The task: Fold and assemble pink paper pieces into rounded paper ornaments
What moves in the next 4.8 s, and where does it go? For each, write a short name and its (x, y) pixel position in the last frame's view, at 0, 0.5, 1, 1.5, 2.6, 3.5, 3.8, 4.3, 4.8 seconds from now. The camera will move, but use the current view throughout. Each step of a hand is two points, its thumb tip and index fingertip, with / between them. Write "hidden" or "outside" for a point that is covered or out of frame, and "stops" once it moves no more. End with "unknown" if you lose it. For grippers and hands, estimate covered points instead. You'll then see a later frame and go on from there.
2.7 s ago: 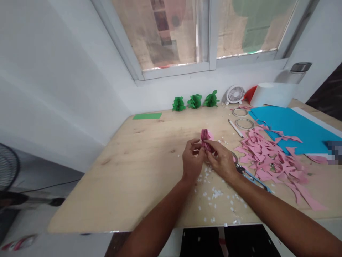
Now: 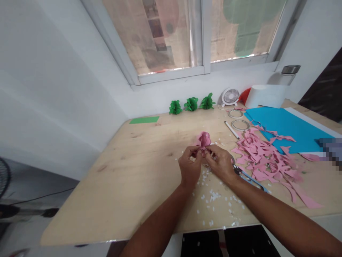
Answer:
pink layered paper ornament: (204, 141) (203, 140) (202, 139) (201, 142) (196, 153) (202, 157) (201, 155) (204, 156) (204, 157)
left hand: (201, 152)/(201, 149) (201, 152)/(200, 147) (205, 155)/(206, 147) (196, 151)/(192, 140) (195, 145)/(194, 144) (197, 147)/(195, 145) (197, 147)/(194, 146) (203, 150)/(200, 149) (203, 151)/(201, 149)
right hand: (206, 152)/(203, 153) (206, 152)/(203, 150) (206, 151)/(207, 143) (207, 149)/(209, 141) (204, 154)/(203, 146) (204, 150)/(204, 144) (207, 149)/(207, 144) (208, 149)/(206, 150) (206, 152)/(205, 152)

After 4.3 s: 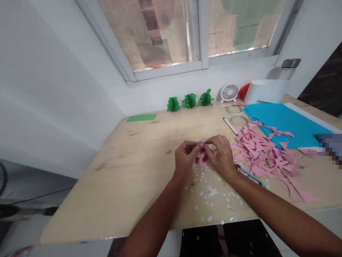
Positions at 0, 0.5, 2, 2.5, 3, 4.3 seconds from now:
pink layered paper ornament: (202, 153) (202, 154) (204, 154) (199, 151) (193, 151) (195, 144)
left hand: (201, 147)/(198, 146) (201, 148)/(199, 146) (198, 145)/(195, 144) (190, 142)/(188, 142) (187, 141)/(185, 141) (194, 143)/(191, 141)
right hand: (206, 146)/(204, 147) (205, 149)/(204, 149) (213, 142)/(211, 141) (210, 139)/(209, 135) (200, 154)/(200, 136) (209, 143)/(204, 138)

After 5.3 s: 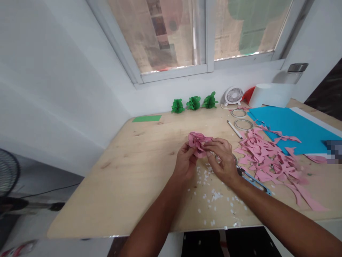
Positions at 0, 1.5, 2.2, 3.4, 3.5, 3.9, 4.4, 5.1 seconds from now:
pink layered paper ornament: (199, 144) (199, 143) (206, 148) (204, 152) (204, 153) (206, 157) stops
left hand: (198, 147)/(195, 143) (203, 147)/(199, 142) (210, 153)/(205, 145) (208, 151)/(203, 144) (207, 150)/(203, 144) (205, 149)/(204, 148) stops
right hand: (209, 153)/(202, 149) (205, 157)/(200, 155) (213, 145)/(210, 140) (209, 150)/(205, 147) stops

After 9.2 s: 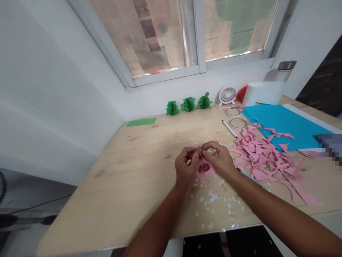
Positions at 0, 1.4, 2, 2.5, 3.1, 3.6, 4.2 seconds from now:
pink layered paper ornament: (203, 163) (196, 158) (194, 157) (192, 156) (194, 152) stops
left hand: (198, 152)/(199, 151) (189, 147)/(190, 148) (187, 147)/(187, 147) (184, 145)/(185, 147) (193, 147)/(186, 139) (196, 151)/(184, 139) (194, 150)/(182, 140)

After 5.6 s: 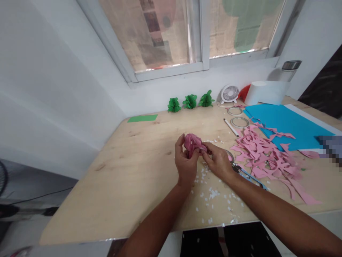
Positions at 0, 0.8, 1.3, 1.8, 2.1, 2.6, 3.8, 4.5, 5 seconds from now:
pink layered paper ornament: (194, 145) (191, 144) (191, 143) (194, 144) (194, 144) (194, 144) (194, 145) (189, 144) (187, 144)
left hand: (199, 149)/(184, 136) (196, 147)/(183, 135) (197, 148)/(184, 135) (199, 149)/(186, 135) (200, 149)/(185, 135) (200, 149)/(185, 135) (199, 149)/(187, 136) (193, 146)/(182, 135) (189, 144)/(180, 136)
right hand: (203, 151)/(199, 145) (203, 152)/(200, 141) (202, 153)/(199, 153) (203, 151)/(203, 157) (203, 152)/(204, 157) (204, 153)/(203, 157) stops

